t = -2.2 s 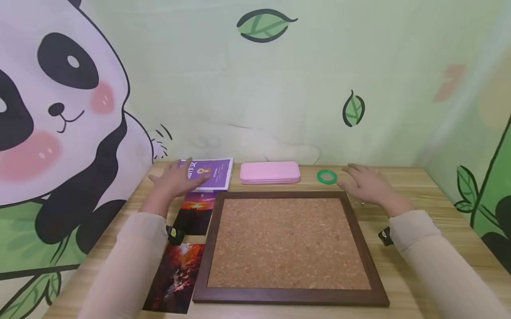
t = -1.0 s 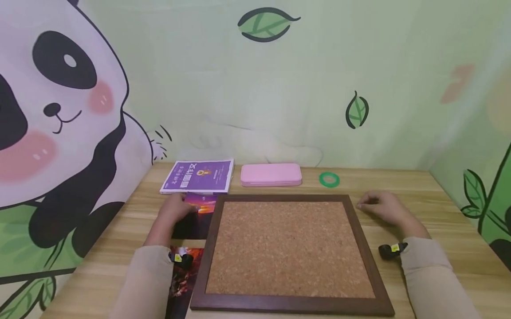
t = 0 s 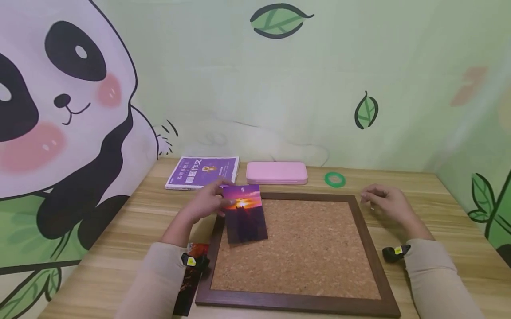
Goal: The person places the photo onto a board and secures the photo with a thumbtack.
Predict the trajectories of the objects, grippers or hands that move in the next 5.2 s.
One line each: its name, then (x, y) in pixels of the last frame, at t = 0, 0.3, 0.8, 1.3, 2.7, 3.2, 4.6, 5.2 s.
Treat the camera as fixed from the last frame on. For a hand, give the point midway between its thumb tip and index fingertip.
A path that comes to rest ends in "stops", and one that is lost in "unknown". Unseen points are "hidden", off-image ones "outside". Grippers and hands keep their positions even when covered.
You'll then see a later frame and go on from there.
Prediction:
purple sunset photo: (244, 214) (248, 228) (250, 232) stops
small metal thumbtack: (363, 195) (329, 187) (253, 205) (253, 209) stops
left hand: (232, 191) (239, 203) (242, 207) (242, 208) (241, 208) (241, 208) (241, 208) (222, 211)
right hand: (350, 191) (319, 187) (254, 201) stops

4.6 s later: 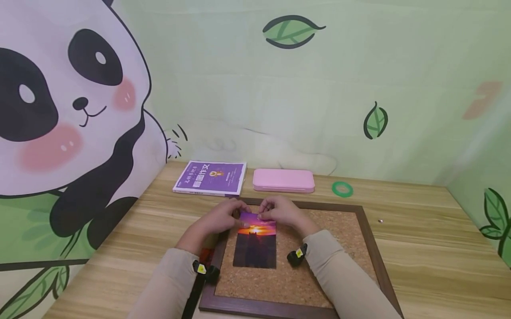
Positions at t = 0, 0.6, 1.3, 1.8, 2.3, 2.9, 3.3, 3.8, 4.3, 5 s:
red autumn forest photo: (195, 290) (195, 290) (188, 255) (190, 246) (190, 244) (195, 236) (194, 223) (231, 226) (285, 234) (304, 239)
left hand: (247, 214) (228, 215) (194, 219) (192, 215) (188, 218) (190, 208) (186, 199) (218, 200) (264, 204) (285, 211)
right hand: (257, 210) (257, 210) (257, 209) (286, 205) (359, 195) (372, 211) (370, 213) (367, 216) (367, 214) (367, 212)

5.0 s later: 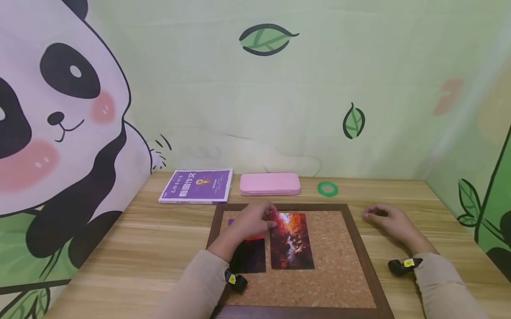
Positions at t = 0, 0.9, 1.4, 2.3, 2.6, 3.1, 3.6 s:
small metal thumbtack: (364, 214) (295, 210) (285, 218) stops
right hand: (352, 209) (290, 206) (280, 213) stops

